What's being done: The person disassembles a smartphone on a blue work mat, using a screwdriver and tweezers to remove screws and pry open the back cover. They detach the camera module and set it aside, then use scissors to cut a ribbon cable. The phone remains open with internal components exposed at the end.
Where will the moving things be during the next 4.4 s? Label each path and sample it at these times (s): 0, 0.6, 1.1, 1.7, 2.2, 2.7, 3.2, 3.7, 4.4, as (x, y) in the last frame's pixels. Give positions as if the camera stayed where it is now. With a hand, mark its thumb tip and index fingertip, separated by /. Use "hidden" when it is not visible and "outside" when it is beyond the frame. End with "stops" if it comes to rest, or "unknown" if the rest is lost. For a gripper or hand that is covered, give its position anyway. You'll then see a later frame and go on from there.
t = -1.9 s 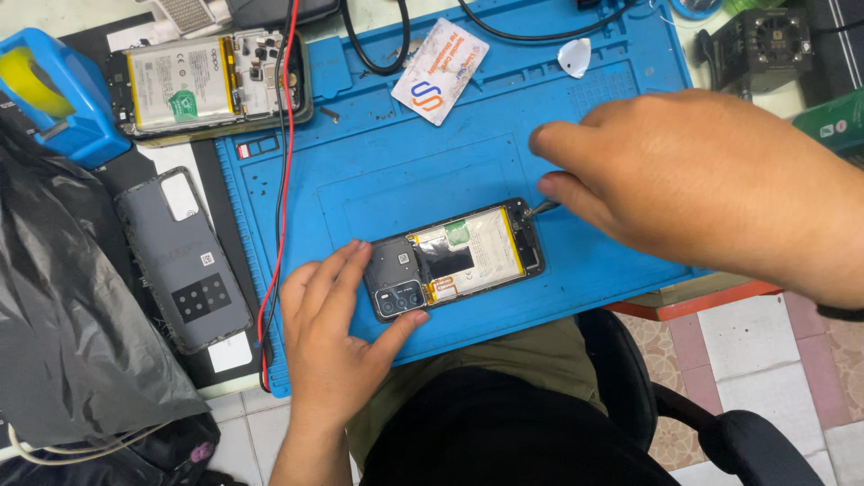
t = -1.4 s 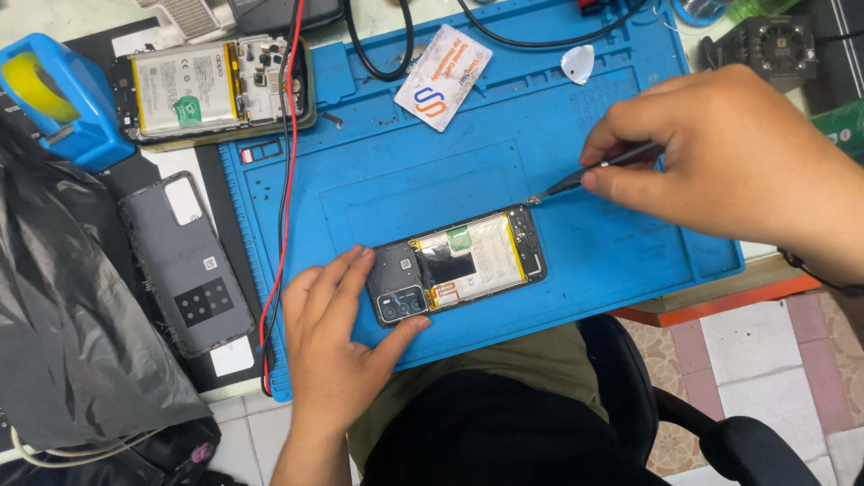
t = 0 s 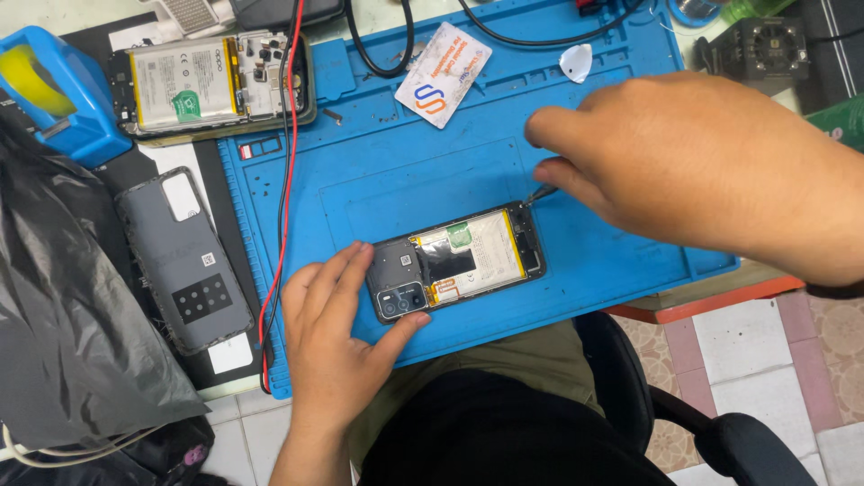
silver precision screwdriver: (543, 193) (581, 173) (567, 181) (539, 190) (549, 189) (604, 185) (579, 194) (597, 205) (694, 129)
left hand: (420, 318)/(364, 249) (423, 319)/(353, 244) (421, 318)/(355, 245) (421, 318)/(352, 243) (421, 319)/(355, 244) (442, 301)/(399, 232) (493, 253)/(470, 178) (557, 204)/(555, 192) (559, 103)/(569, 85)
right hand: (563, 195)/(558, 148) (597, 188)/(578, 164) (566, 185)/(585, 166) (549, 201)/(536, 155) (561, 201)/(555, 162) (609, 183)/(610, 176) (606, 179)/(600, 195) (638, 182)/(630, 212) (731, 138)/(721, 144)

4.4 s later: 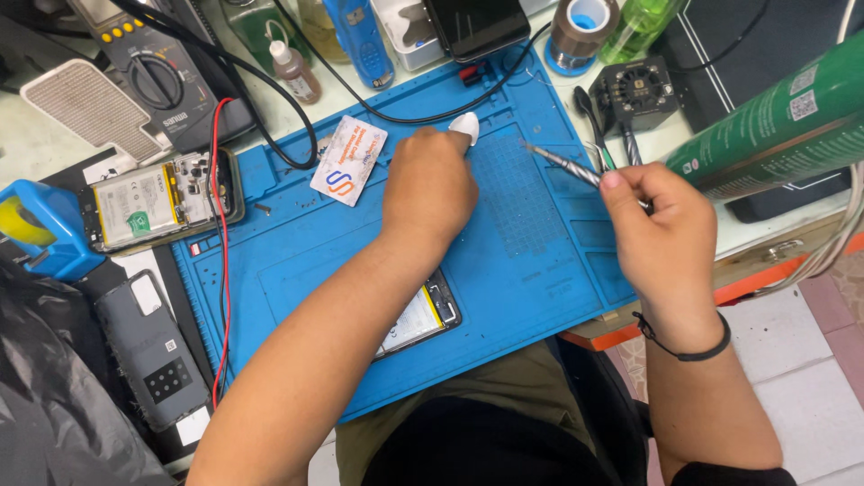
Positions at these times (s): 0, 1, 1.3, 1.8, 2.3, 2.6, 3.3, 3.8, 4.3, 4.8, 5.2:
opened black smartphone: (416, 319) (416, 319) (416, 319) (416, 319) (416, 319) (416, 319) (385, 318) (377, 321) (368, 310) (363, 313) (373, 314)
silver precision screwdriver: (581, 171) (565, 139) stops
left hand: (458, 165)/(466, 147) outside/(364, 478) outside outside outside outside (347, 447)/(306, 382) (346, 387)/(257, 328) (343, 387)/(273, 332) (338, 385)/(285, 338) (339, 382)/(314, 353)
right hand: (606, 179)/(605, 182) (573, 392)/(578, 379) outside/(507, 477) outside outside (529, 478)/outside (447, 342)/(423, 254) (432, 347)/(402, 266) (362, 375)/(348, 343) (360, 374)/(349, 340) (351, 375)/(348, 347)

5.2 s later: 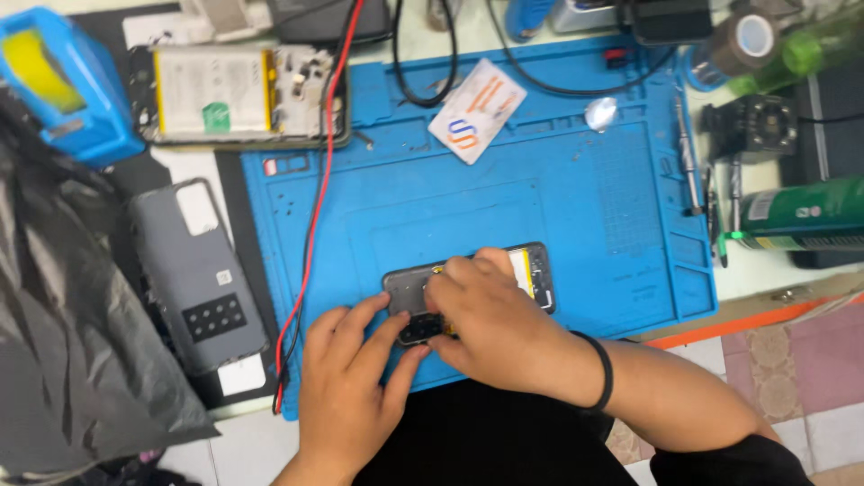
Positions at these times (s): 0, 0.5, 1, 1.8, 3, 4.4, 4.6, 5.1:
opened black smartphone: (459, 283) (453, 296) (469, 295) (473, 291) stops
curved metal tweezers: (711, 216) (711, 216) (628, 263) (473, 350) (462, 347) (460, 346) (456, 348) (451, 352)
left hand: (422, 350)/(401, 315) (419, 346)/(391, 316) (431, 345)/(402, 318) (427, 351)/(405, 313) (433, 348)/(408, 312) (436, 350)/(418, 305) stops
right hand: (432, 343)/(438, 314) (722, 202)/(732, 186) (726, 207)/(738, 204) (483, 361)/(480, 340) (471, 358)/(473, 347) (467, 354)/(475, 346) (460, 355)/(469, 347) (455, 349)/(455, 345)

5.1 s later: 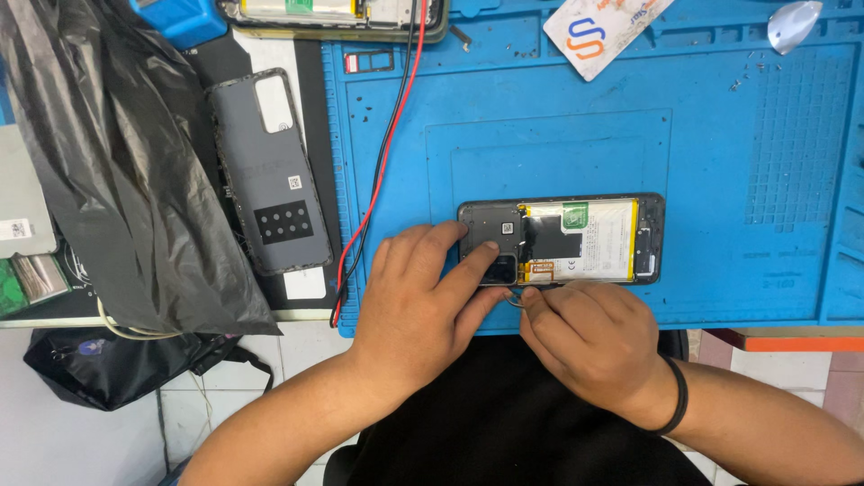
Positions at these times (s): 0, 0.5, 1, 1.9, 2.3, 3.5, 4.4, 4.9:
opened black smartphone: (560, 240) (560, 240) (560, 240) (562, 244) (593, 265) (551, 209) (572, 215) (573, 223)
curved metal tweezers: (518, 301) (541, 302) (737, 161) (778, 180) stops
camera module lens cover: (498, 270) (471, 235) (472, 166) (466, 173) stops
left hand: (505, 299)/(492, 246) (477, 248)/(477, 213) (447, 216)/(458, 141) (496, 306)/(450, 217) (542, 295)/(586, 244) (555, 239)/(540, 194) (578, 247)/(553, 191) (580, 299)/(554, 231)
right hand: (522, 299)/(524, 295) (541, 308)/(548, 294) (730, 175)/(751, 161) (618, 307)/(625, 186) (645, 333)/(650, 227) (607, 299)/(596, 259) (619, 272)/(606, 269) (613, 250)/(615, 237)

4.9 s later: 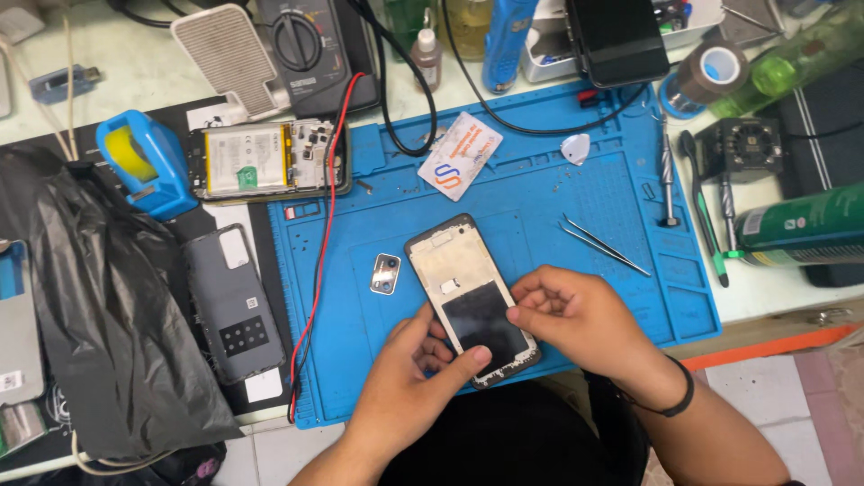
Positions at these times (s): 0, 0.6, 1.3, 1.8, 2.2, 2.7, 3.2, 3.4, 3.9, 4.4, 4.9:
opened black smartphone: (471, 300) (479, 278) (431, 360) stops
blue tape dispenser with yellow tape: (146, 165) (146, 165) (134, 171) (104, 172) (116, 173) (118, 173) (119, 174) (119, 174) (119, 173) (117, 174) (111, 172)
left hand: (484, 358)/(462, 308) (348, 301)/(383, 280) (198, 217)/(118, 189) (161, 203)/(140, 197) (175, 213)/(41, 151) (182, 218)/(45, 154) (183, 222)/(48, 154) (184, 223)/(60, 158) (184, 222)/(60, 159) (187, 220)/(58, 157) (182, 209)/(53, 151)
right hand: (511, 315)/(513, 305) (522, 289)/(529, 271) (344, 252)/(348, 232) (125, 189)/(146, 171) (129, 184)/(137, 175) (151, 191)/(167, 191) (177, 189)/(179, 173) (129, 172)/(111, 141) (149, 185)/(143, 123) (162, 202)/(152, 122) (100, 208)/(85, 160)

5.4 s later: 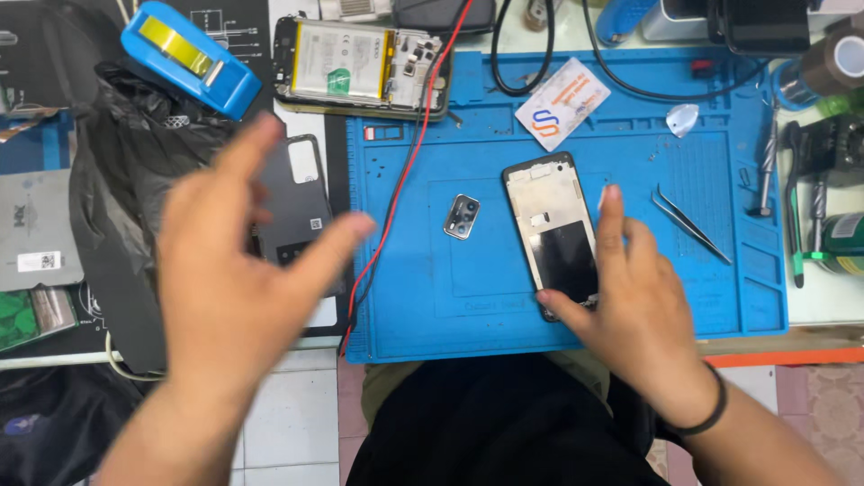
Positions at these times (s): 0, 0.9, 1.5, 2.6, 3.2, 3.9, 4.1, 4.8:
opened black smartphone: (553, 235) (540, 248) (553, 255) (533, 255) (516, 269) (515, 258) (527, 260) (527, 253)
left hand: (356, 240)/(268, 144) (566, 253)/(537, 202) (592, 277)/(549, 199) (564, 285)/(532, 196) (502, 285)/(543, 192) (528, 289)/(511, 173) (549, 299)/(516, 182) (563, 279)/(510, 183)
right hand: (545, 298)/(626, 177) (605, 329)/(705, 222) (608, 315)/(617, 218) (598, 325)/(654, 236) (536, 359)/(600, 268) (574, 338)/(578, 269) (561, 339)/(574, 257) (566, 329)/(582, 249)

